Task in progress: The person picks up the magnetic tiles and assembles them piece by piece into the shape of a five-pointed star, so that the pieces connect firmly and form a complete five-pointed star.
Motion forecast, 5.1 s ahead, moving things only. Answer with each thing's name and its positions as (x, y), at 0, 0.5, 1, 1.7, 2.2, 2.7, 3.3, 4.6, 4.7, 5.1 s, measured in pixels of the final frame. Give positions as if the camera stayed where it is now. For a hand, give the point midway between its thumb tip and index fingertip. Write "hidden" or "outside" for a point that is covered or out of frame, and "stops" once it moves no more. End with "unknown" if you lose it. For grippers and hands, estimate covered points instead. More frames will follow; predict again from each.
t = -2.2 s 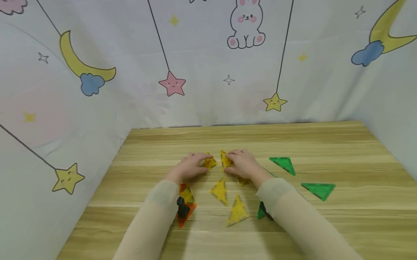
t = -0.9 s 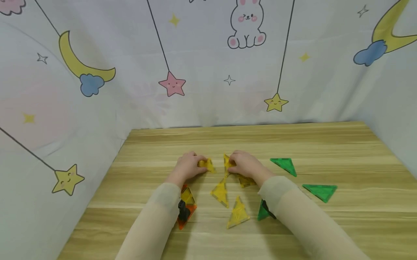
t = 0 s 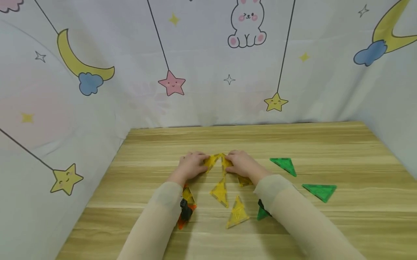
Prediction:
yellow triangular magnetic tile: (211, 161) (212, 160) (214, 161) (214, 160) (208, 160) (203, 158) stops
yellow triangular magnetic tile: (226, 162) (224, 162) (222, 161) (221, 161) (218, 160) (212, 159) (210, 155) stops
yellow triangular magnetic tile: (220, 192) (220, 192) (220, 192) (220, 192) (220, 192) (220, 192) (220, 192) (220, 182) stops
left hand: (206, 161) (209, 161) (212, 162) (212, 161) (206, 160) (200, 158) (216, 172) (218, 178) stops
right hand: (221, 163) (220, 162) (217, 161) (217, 161) (216, 159) (230, 163) (237, 174) (234, 175) stops

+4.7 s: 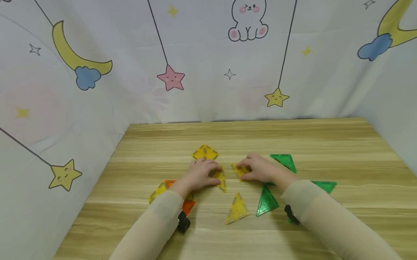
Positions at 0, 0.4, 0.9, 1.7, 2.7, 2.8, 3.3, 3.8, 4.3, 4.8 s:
yellow triangular magnetic tile: (220, 179) (219, 176) (220, 176) (224, 175) (225, 164) stops
yellow triangular magnetic tile: (240, 172) (239, 171) (240, 172) (233, 175) (235, 164) stops
left hand: (218, 175) (218, 172) (219, 171) (221, 170) (222, 164) (223, 163) (225, 163) (228, 168) (233, 188) (235, 199)
right hand: (234, 172) (233, 172) (236, 170) (228, 170) (233, 163) (234, 163) (234, 161) (237, 162) (247, 178) (255, 194)

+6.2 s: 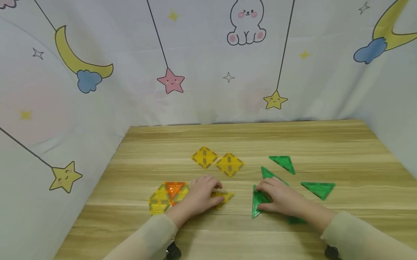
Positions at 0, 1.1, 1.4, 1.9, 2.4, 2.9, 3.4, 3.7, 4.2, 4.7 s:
yellow triangular magnetic tile: (220, 198) (214, 202) (215, 201) (211, 201) stops
green triangular magnetic tile: (259, 201) (240, 203) (239, 201) (223, 200) stops
left hand: (220, 193) (211, 195) (212, 194) (210, 195) (208, 198) (215, 186) (241, 176) (255, 176) (270, 176) (265, 176)
right hand: (251, 198) (233, 197) (232, 197) (218, 197) (218, 201) (252, 173) (275, 163) (279, 162) stops

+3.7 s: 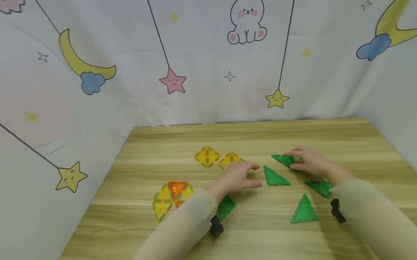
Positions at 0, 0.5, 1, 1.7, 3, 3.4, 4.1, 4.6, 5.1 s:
green triangular magnetic tile: (274, 178) (275, 178) (272, 177) (266, 178) (259, 174) stops
green triangular magnetic tile: (285, 161) (286, 161) (286, 163) (284, 168) (268, 173) stops
green triangular magnetic tile: (304, 211) (304, 211) (304, 211) (304, 211) (304, 211) (304, 211) (304, 211) (308, 221) (294, 218)
green triangular magnetic tile: (320, 188) (320, 188) (320, 188) (320, 188) (320, 188) (320, 188) (320, 188) (324, 197) (319, 199)
left hand: (257, 175) (273, 175) (267, 175) (258, 172) (254, 170) (256, 168) (282, 193) (300, 209) (284, 206)
right hand: (281, 160) (282, 160) (281, 163) (278, 168) (260, 173) (262, 169) (299, 180) (311, 186) (307, 188)

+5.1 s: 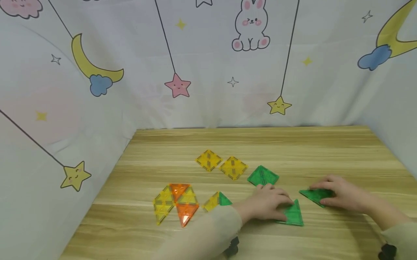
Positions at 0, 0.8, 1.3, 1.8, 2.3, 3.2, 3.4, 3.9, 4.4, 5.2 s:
green triangular magnetic tile: (293, 214) (276, 209) (268, 210) (268, 210) (266, 211) (263, 214) (263, 214) (263, 217) stops
green triangular magnetic tile: (317, 196) (312, 198) (308, 200) (303, 202) (301, 205) (291, 212) (290, 215) (284, 218) (277, 218) (275, 215)
left hand: (285, 211) (266, 203) (261, 204) (259, 206) (255, 207) (254, 206) (254, 205) (256, 206) (258, 210) (258, 210)
right hand: (308, 193) (307, 195) (302, 197) (300, 200) (296, 202) (286, 207) (284, 209) (276, 210) (269, 209) (265, 208)

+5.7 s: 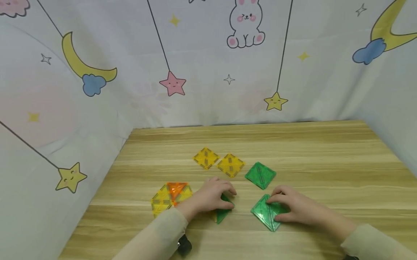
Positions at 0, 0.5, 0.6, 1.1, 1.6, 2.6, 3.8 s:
yellow triangular magnetic tile: (212, 203) (211, 211) (212, 210) (208, 197) (207, 191) (206, 186) (210, 187)
green triangular magnetic tile: (223, 208) (224, 207) (224, 207) (218, 193) (217, 187) (217, 186) (221, 184)
green triangular magnetic tile: (263, 212) (273, 207) (273, 207) (280, 202) (283, 196) stops
green triangular magnetic tile: (276, 211) (286, 207) (286, 207) (293, 199) (295, 194) (295, 194) (291, 198)
joined yellow and orange tile cluster: (173, 201) (173, 201) (173, 201) (173, 201) (173, 201) (179, 204) (213, 220)
left hand: (232, 200) (219, 200) (218, 198) (213, 185) (210, 180) (175, 192) (208, 205)
right hand: (265, 209) (275, 205) (275, 205) (282, 199) (285, 192) (285, 189) (269, 196)

